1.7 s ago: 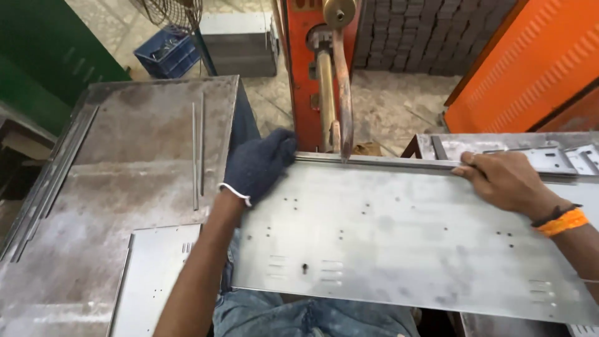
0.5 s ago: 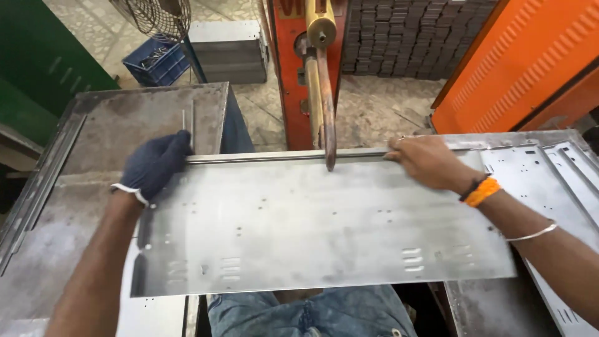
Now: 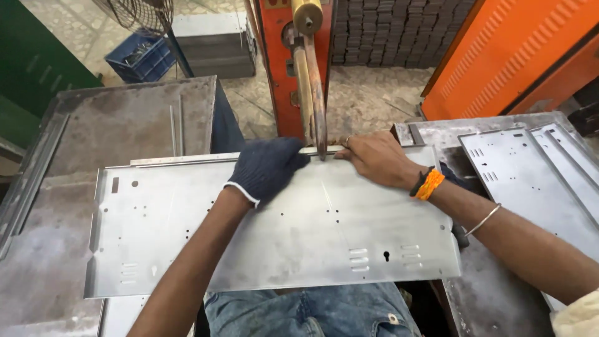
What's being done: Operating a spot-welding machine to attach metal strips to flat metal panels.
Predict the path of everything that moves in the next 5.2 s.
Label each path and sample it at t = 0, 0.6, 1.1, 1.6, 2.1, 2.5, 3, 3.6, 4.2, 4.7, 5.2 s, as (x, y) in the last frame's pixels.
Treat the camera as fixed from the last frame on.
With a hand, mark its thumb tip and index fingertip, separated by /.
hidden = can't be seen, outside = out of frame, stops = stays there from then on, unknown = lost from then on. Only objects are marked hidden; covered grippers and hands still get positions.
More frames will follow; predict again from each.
grey sheet-metal panel with vents and welded edge strip: (273, 223) (282, 236) (211, 244) (217, 248) (274, 294) (313, 284) (309, 305) (250, 319) (136, 290) stops
grey sheet-metal panel with vents: (533, 201) (533, 201) (533, 201) (533, 201) (533, 201) (533, 201) (533, 201) (533, 201) (533, 201) (533, 201) (572, 221)
long flat metal guide bar: (271, 154) (270, 162) (205, 168) (205, 177) (251, 230) (313, 240) (297, 249) (377, 225) (231, 237) (356, 221) (531, 269)
left hand: (304, 159)/(297, 152) (302, 167)/(297, 162) (248, 170)/(240, 166) (247, 175)/(237, 174) (311, 233)/(310, 226) (289, 270)/(279, 245) (280, 274)/(264, 257) (204, 298)/(205, 294) outside (364, 218)/(372, 221) (455, 220)/(458, 223)
right hand: (340, 153)/(360, 157) (343, 165)/(348, 155) (363, 158)/(337, 142) (369, 159)/(348, 148) (371, 229)/(358, 204) (343, 257)/(346, 221) (321, 266)/(317, 239) (415, 251)/(431, 237) (260, 257)/(271, 253) (382, 244)/(389, 232) (497, 226)/(511, 223)

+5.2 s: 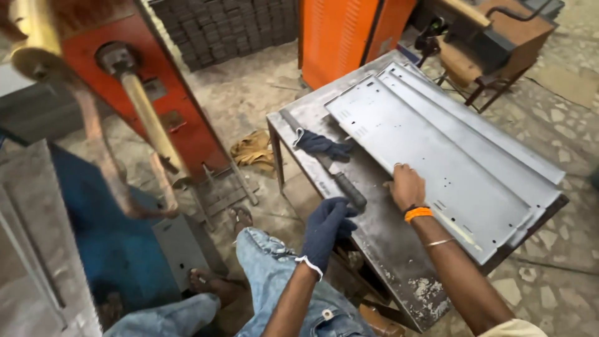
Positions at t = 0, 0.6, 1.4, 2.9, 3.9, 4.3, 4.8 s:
grey sheet-metal panel with vents: (426, 164) (429, 152) (177, 240) (135, 244) (123, 218) (147, 220) (171, 221)
long flat metal guide bar: (426, 206) (404, 135) (224, 279) (194, 138) (166, 138) (182, 140) (174, 138)
thin narrow metal strip: (28, 267) (28, 267) (28, 267) (28, 267) (34, 262) (30, 279) outside
left hand: (341, 204)/(348, 203) (326, 189)/(344, 186) (274, 237)/(280, 223) (125, 292)/(125, 282) (88, 304)/(85, 307) (66, 328)/(73, 324) outside
right hand: (389, 181)/(398, 173) (415, 157)/(423, 141) (226, 272)/(217, 271) (186, 138)/(187, 131) (188, 144)/(195, 138) (204, 146)/(213, 140) (180, 140)/(182, 133)

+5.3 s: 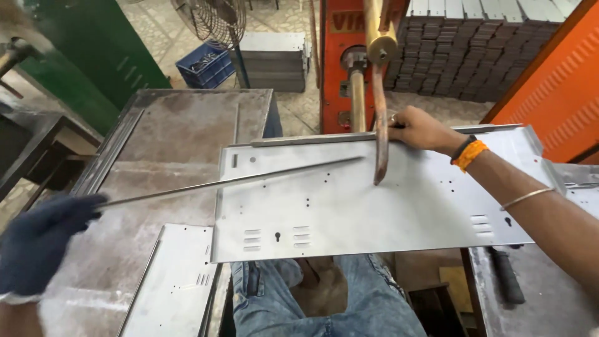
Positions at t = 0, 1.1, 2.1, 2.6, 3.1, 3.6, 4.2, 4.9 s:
grey sheet-metal panel with vents: (379, 195) (379, 199) (377, 198) (387, 195) (385, 208) (382, 247) (409, 248) (429, 261)
long flat metal guide bar: (386, 135) (378, 137) (383, 136) (389, 136) (383, 144) (372, 171) (417, 174) (436, 188)
thin narrow metal strip: (229, 182) (372, 139) (388, 138) (392, 141) (390, 150) (383, 174) (430, 179) (451, 184)
left hand: (83, 214)/(98, 198) (250, 142)/(251, 138) (264, 145)/(264, 140) (264, 145)/(265, 139) (263, 152)/(267, 146) (253, 178)/(248, 174) (295, 171)/(292, 165) (314, 172)/(308, 170)
right hand: (388, 133)/(395, 135) (395, 143)/(392, 140) (406, 139)/(400, 131) (471, 139)/(476, 138) (482, 151)/(488, 154) (484, 178)/(494, 177) (454, 184)/(462, 183) (473, 196)/(478, 195)

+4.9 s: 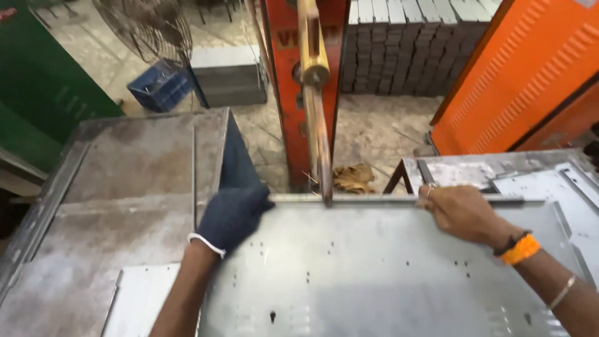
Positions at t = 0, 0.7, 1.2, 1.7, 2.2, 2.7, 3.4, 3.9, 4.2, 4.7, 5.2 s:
grey sheet-metal panel with vents: (393, 271) (436, 267) (401, 257) (319, 264) (262, 274) (266, 255) (232, 257) (210, 275) (205, 285) (217, 298) (319, 330)
long flat metal guide bar: (388, 198) (431, 195) (381, 188) (318, 195) (262, 198) (253, 208) (215, 202) (200, 214) (196, 222) (208, 234) (327, 267)
thin narrow metal strip: (388, 203) (431, 200) (381, 193) (320, 199) (265, 203) (256, 212) (217, 207) (203, 219) (198, 227) (210, 239) (327, 271)
left hand: (269, 201)/(263, 199) (313, 190)/(310, 186) (257, 181)/(257, 177) (311, 207)/(301, 197) (263, 206)/(250, 206) (258, 216)/(249, 213) (226, 209)/(209, 211) (210, 222)/(190, 226) (208, 231)/(186, 237) (221, 239)/(198, 246) (336, 275)/(310, 275)
right hand: (424, 199)/(428, 196) (460, 199)/(483, 196) (417, 193)/(427, 182) (346, 199)/(353, 178) (370, 193)/(378, 188) (363, 198)/(373, 196) (364, 192)/(360, 176) (357, 200)/(362, 202) (359, 209)/(359, 208) (362, 210)/(368, 211) (383, 295)/(379, 262)

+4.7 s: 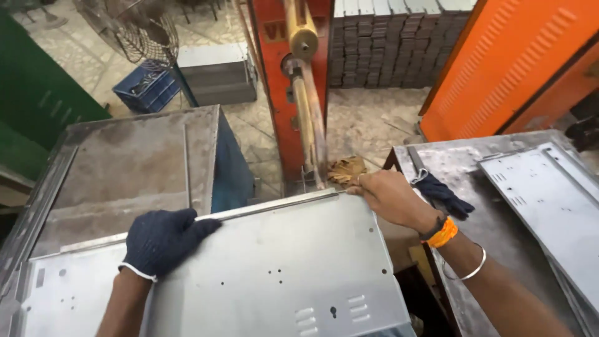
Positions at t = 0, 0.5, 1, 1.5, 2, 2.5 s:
grey sheet-metal panel with vents: (213, 281) (316, 307) (324, 319) (314, 330) outside outside
long flat metal guide bar: (201, 219) (322, 247) (323, 260) (323, 266) (385, 265) (308, 280)
thin narrow metal strip: (204, 224) (322, 250) (323, 264) (323, 272) (217, 287) outside
left hand: (215, 224)/(192, 232) (331, 253)/(305, 256) (329, 282)/(309, 266) (299, 296)/(296, 266) (222, 286)/(218, 284) outside
right hand: (354, 189)/(360, 190) (377, 270)/(373, 239) (355, 281)/(350, 244) (371, 260)/(360, 250) (442, 283)/(448, 266) (331, 291)/(340, 285)

